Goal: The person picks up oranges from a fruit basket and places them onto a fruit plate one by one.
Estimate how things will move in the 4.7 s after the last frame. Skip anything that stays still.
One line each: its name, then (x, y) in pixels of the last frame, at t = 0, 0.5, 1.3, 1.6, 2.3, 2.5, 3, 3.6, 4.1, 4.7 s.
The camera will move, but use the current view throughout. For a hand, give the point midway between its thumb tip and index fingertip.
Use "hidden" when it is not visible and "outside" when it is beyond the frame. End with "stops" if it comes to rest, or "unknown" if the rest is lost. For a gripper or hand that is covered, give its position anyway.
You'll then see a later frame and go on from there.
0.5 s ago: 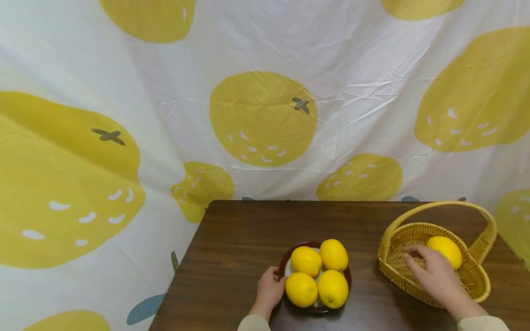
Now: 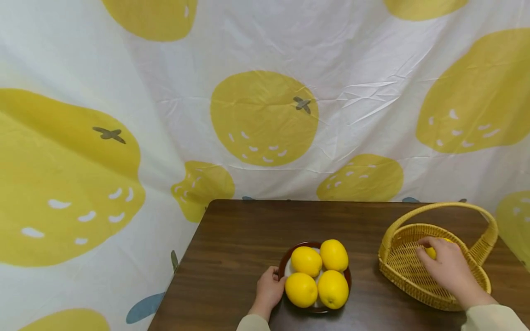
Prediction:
yellow citrus fruit: (444, 253) (444, 253) (442, 253) (442, 253) (439, 255) (438, 255) (438, 256) (434, 256) (428, 257) (426, 263)

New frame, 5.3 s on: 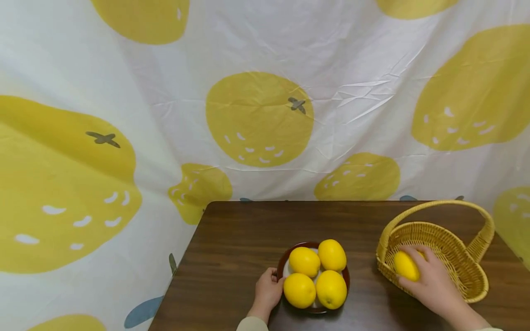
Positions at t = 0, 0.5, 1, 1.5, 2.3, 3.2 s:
yellow citrus fruit: (411, 267) (398, 267) (385, 267) (364, 261) (333, 256) (324, 257)
right hand: (383, 256) (370, 256) (360, 256) (342, 249) (314, 246) (307, 246)

